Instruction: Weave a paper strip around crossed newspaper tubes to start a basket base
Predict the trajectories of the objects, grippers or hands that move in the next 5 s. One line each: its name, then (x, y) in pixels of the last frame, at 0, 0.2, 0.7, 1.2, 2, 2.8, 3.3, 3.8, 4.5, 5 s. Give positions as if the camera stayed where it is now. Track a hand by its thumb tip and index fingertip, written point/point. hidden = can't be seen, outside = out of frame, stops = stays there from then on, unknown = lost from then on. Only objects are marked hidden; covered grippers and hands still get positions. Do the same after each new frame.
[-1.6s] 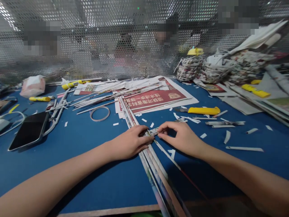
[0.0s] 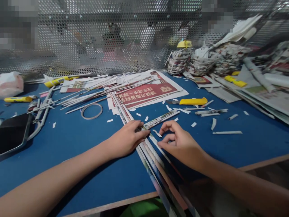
small white tape strip: (157, 133) (155, 135) (154, 141) (154, 138) (153, 139) (157, 137) (154, 139) stops
right hand: (159, 140)/(162, 131) (158, 136)/(163, 126) (156, 138)/(163, 135) (161, 135)/(165, 132) (156, 136)/(157, 130) (158, 136)/(161, 130) (157, 138)/(160, 134) (155, 136)/(162, 136) stops

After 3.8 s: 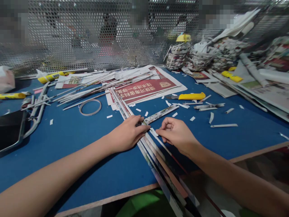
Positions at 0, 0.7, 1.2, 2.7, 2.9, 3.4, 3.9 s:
right hand: (156, 130)/(163, 130) (155, 130)/(163, 131) (156, 130)/(163, 132) (156, 132)/(152, 132) (156, 136)/(158, 141) (155, 125)/(152, 128) (156, 125)/(152, 128)

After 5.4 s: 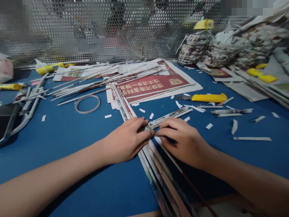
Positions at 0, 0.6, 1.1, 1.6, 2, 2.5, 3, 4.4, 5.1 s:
right hand: (165, 135)/(156, 136) (164, 136)/(160, 141) (163, 136)/(161, 142) (165, 134)/(162, 140) (164, 137)/(160, 142) stops

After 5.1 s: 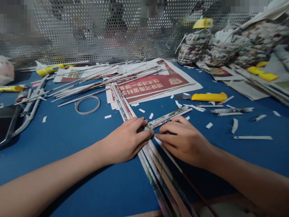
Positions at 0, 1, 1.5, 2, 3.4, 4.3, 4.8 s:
right hand: (162, 136)/(159, 141) (163, 137)/(158, 140) (163, 137)/(159, 142) (163, 134)/(158, 135) (172, 139)/(174, 151) (167, 122)/(165, 126) (166, 127)/(163, 125)

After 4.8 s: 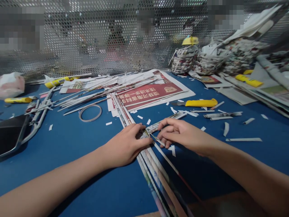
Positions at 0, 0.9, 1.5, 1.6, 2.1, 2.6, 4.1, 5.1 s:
crossed newspaper tube basket base: (141, 137) (141, 137) (141, 138) (141, 137) (141, 137) (139, 137) (137, 143) (140, 144)
left hand: (146, 146)/(152, 141) (146, 146)/(154, 137) (147, 146)/(153, 136) (147, 146)/(153, 136) (146, 145)/(153, 136) (146, 146)/(153, 136) (100, 105)/(101, 104) (130, 101)/(135, 100)
right hand: (160, 131)/(159, 130) (166, 143)/(155, 138) (160, 144)/(155, 129) (161, 142)/(155, 130) (166, 147)/(160, 142) (166, 146)/(162, 144) (156, 141)/(150, 143) (159, 141)/(150, 142)

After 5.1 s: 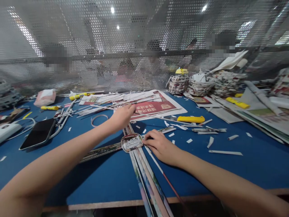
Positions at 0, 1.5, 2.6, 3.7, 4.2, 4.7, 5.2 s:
long white rolled paper tube: (118, 110) (194, 138) (165, 138) (165, 141) (163, 144) (162, 145) (180, 140)
left hand: (130, 113)/(134, 113) (144, 124)/(145, 110) (129, 152)/(138, 135) (138, 158)/(145, 138) (134, 157)/(145, 139) (134, 157)/(146, 144) (134, 156)/(146, 144)
right hand: (148, 144)/(142, 145) (158, 129)/(157, 131) (147, 145)/(145, 145) (152, 149)/(148, 146) (152, 149)/(151, 154) (151, 150)/(149, 148) (168, 141)/(147, 136)

